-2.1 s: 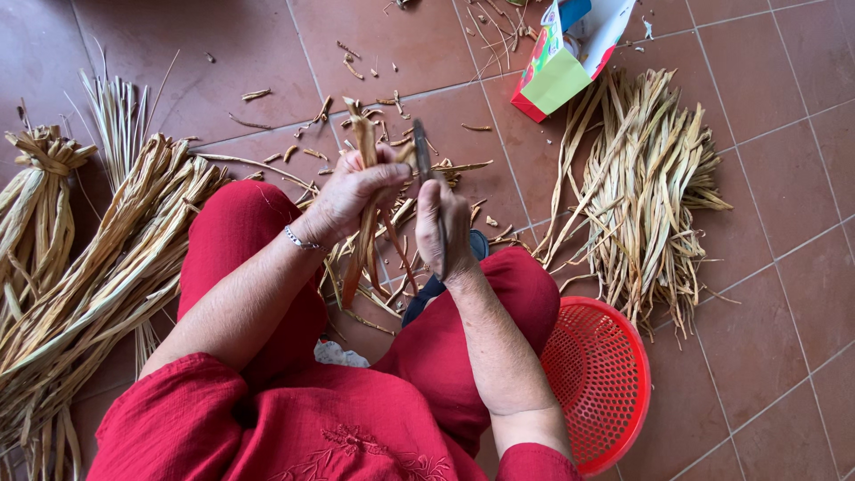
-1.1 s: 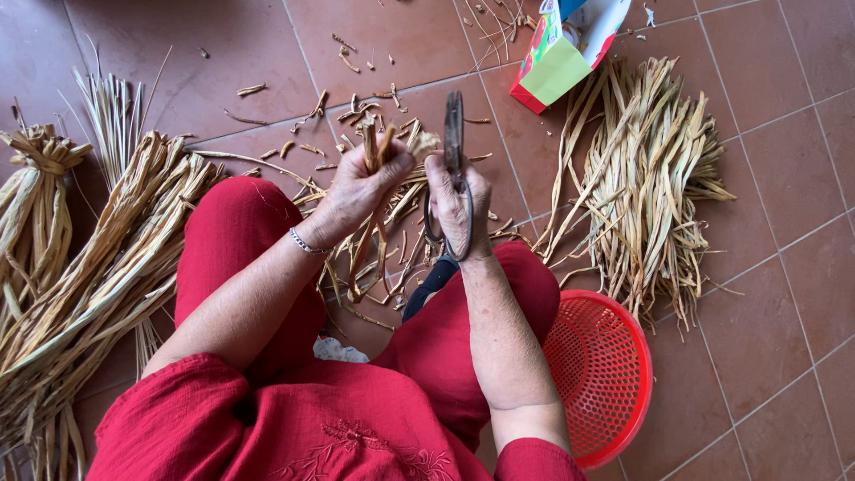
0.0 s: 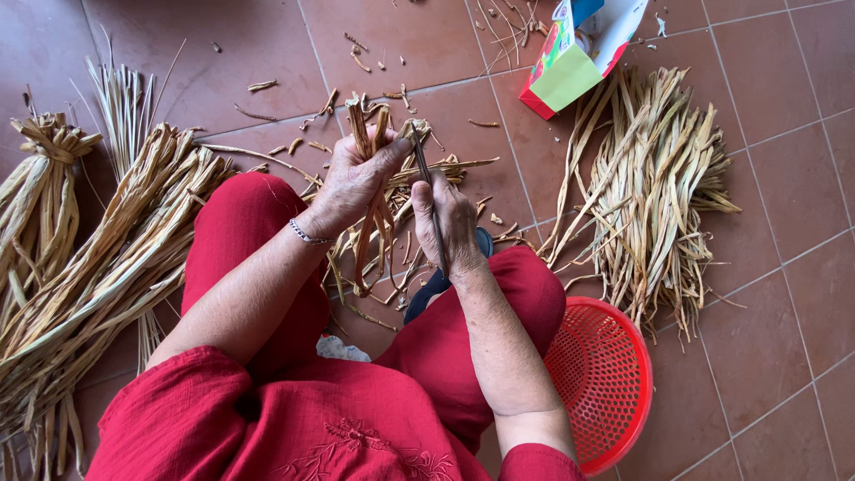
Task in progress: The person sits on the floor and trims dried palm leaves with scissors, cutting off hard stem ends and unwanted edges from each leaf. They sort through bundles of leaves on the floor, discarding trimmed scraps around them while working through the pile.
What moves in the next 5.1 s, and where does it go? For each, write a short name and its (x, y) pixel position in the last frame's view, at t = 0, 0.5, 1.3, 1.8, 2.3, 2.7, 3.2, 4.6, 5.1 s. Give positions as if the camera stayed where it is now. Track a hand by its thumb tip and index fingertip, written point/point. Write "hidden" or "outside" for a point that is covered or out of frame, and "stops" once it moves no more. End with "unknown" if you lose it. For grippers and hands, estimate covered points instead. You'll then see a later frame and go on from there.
metal scissors: (426, 180) (429, 181) (469, 178) (462, 178) (432, 180) (431, 179) (451, 175) (423, 282) (413, 322)
small bunch of dried palm leaves: (369, 174) (372, 174) (402, 186) (400, 187) (386, 176) (390, 178) (405, 186) (352, 152) (333, 137)
left hand: (403, 143)/(405, 153) (408, 157)/(412, 163) (424, 193)/(420, 141) (422, 171)/(420, 177) (408, 145)/(404, 154) (409, 151)/(408, 158) (428, 177)/(425, 148) (337, 85)/(353, 95) (302, 46)/(321, 51)
right hand: (419, 182)/(419, 183) (424, 183)/(419, 183) (442, 167)/(447, 169) (438, 175)/(438, 180) (425, 172)/(423, 182) (425, 177)/(423, 186) (421, 171)/(429, 166) (407, 295)/(407, 279) (421, 325)/(418, 316)

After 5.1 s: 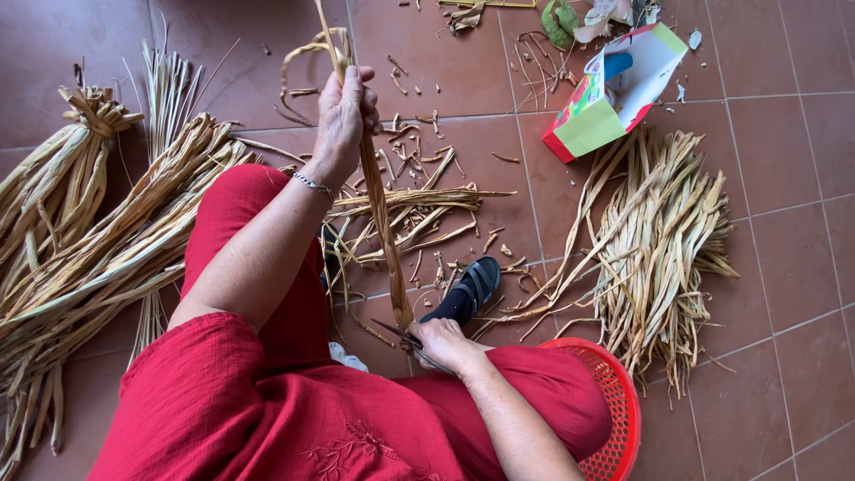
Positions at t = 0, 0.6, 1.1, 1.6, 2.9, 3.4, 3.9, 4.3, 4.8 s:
metal scissors: (412, 342) (434, 286) (474, 223) (502, 227) (421, 224) (448, 237) (459, 229) (453, 230) (499, 212)
small bunch of dried palm leaves: (366, 154) (389, 143) (396, 194) (354, 176) (380, 193) (301, 137) (19, 200) (1, 276) (97, 240)
left hand: (355, 68)/(371, 75) (410, 125)/(427, 120) (429, 188)/(433, 182) (395, 147)/(407, 164) (396, 182)/(383, 213) (271, 58)/(283, 104) outside outside outside
right hand: (419, 346)/(417, 337) (411, 297)/(422, 268) (454, 227)/(477, 203) (515, 219)/(480, 224) (404, 216)/(425, 219) (423, 239)/(447, 242) (435, 227)/(457, 229) (430, 228)/(456, 227) (475, 211)/(485, 208)

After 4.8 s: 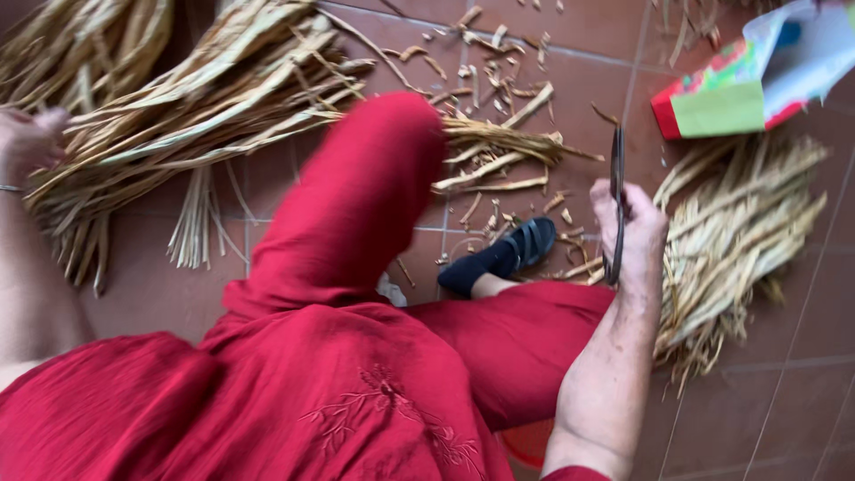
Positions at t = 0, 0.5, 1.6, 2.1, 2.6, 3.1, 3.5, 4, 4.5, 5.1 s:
metal scissors: (617, 198) (643, 219) (698, 234) (684, 178) (686, 193) (642, 184) (560, 188) (560, 196) (538, 193) (563, 175)
bunch of dried palm leaves: (481, 136) (481, 136) (548, 128) (668, 145) (637, 169) (620, 169) (573, 150) (555, 160) (540, 163) (524, 155)
right hand: (593, 191)/(600, 187) (615, 226)/(645, 209) (684, 231)/(685, 222) (660, 165)/(670, 160) (675, 167)/(678, 161) (624, 153)/(637, 150) (536, 169)/(561, 147) (535, 174)/(549, 152) (514, 173)/(537, 162) (554, 173)/(549, 164)

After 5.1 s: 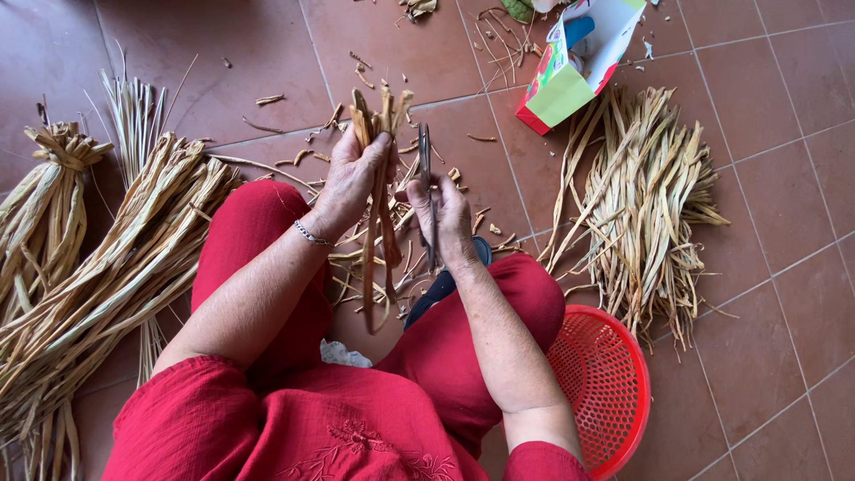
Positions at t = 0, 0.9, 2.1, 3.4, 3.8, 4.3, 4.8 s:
metal scissors: (426, 184) (458, 179) (438, 186) (446, 182) (468, 182) (434, 191) (432, 190)
bunch of dried palm leaves: (377, 180) (381, 190) (383, 189) (398, 198) (399, 206) (376, 199) (375, 200)
left hand: (387, 135)/(389, 139) (409, 158)/(406, 165) (410, 159)/(409, 165) (425, 191)/(422, 154) (425, 187)/(428, 169) (402, 155)/(397, 164) (407, 162)/(397, 173)
right hand: (414, 185)/(415, 181) (464, 172)/(440, 190) (435, 180)/(432, 189) (416, 185)/(428, 182) (441, 175)/(443, 184) (427, 186)/(422, 183) (429, 189)/(425, 195)

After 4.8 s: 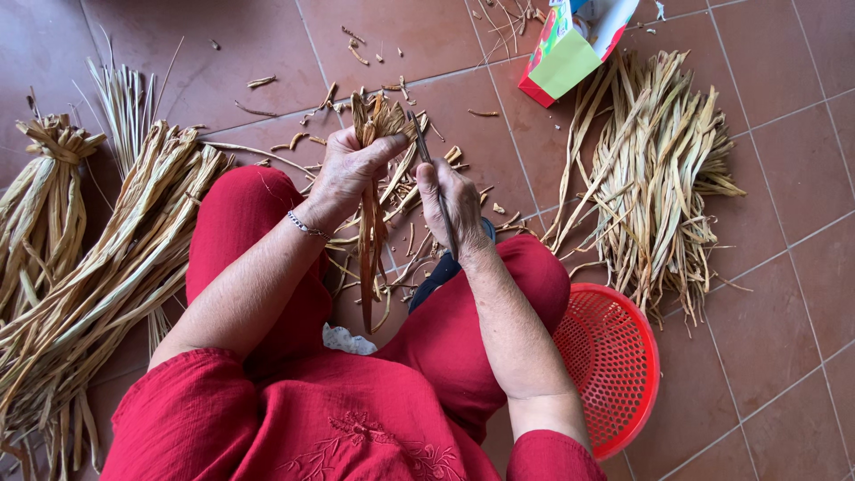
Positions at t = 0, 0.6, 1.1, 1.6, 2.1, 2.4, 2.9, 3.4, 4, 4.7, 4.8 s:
metal scissors: (429, 167) (430, 164) (483, 151) (453, 161) (465, 156) (462, 157) (480, 157) (463, 160) (454, 166) (546, 156) (549, 157)
bunch of dried palm leaves: (370, 180) (371, 187) (382, 187) (389, 189) (398, 193) (404, 195) (404, 207) (405, 208) (406, 205) (452, 150) (444, 153)
left hand: (401, 138)/(391, 151) (403, 147)/(398, 157) (414, 158)/(411, 159) (417, 162)/(415, 146) (422, 190)/(435, 154) (430, 195)/(432, 172) (434, 201)/(439, 195) (428, 188)/(433, 198) (419, 179)/(427, 182) (405, 162)/(420, 183) (406, 160)/(439, 189)
right hand: (425, 166)/(422, 173) (432, 164)/(420, 177) (473, 135)/(452, 153) (423, 160)/(433, 159) (436, 157)/(440, 157) (433, 159)/(441, 160) (449, 149)/(460, 150) (434, 160)/(435, 159) (423, 169)/(431, 165) (520, 132)/(516, 130) (524, 141)/(515, 137)

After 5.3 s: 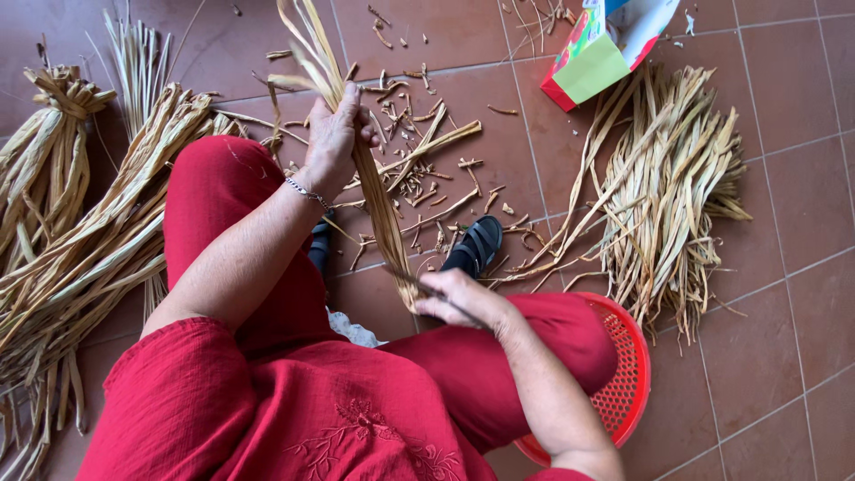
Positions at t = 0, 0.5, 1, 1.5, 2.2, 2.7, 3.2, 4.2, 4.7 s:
metal scissors: (430, 291) (418, 317) (418, 318) (454, 198) (449, 182) (444, 188) (531, 166) (533, 176) (480, 201)
bunch of dried palm leaves: (365, 160) (360, 141) (354, 131) (378, 140) (390, 144) (389, 145) (392, 154) (384, 156) (381, 168)
left hand: (354, 80)/(355, 95) (337, 45)/(352, 52) (361, 49)/(373, 54) (415, 120)/(416, 126) (424, 146)/(425, 151) (424, 142)/(419, 151) (425, 155)/(429, 159) (409, 155)/(416, 170) (412, 174)/(409, 191)
right hand: (418, 306)/(421, 299) (427, 323)/(425, 317) (406, 336)/(415, 314) (454, 200)/(440, 180) (449, 192)/(438, 173) (446, 191)/(435, 196) (562, 160)/(510, 147) (537, 179)/(504, 170) (464, 200)/(468, 169)

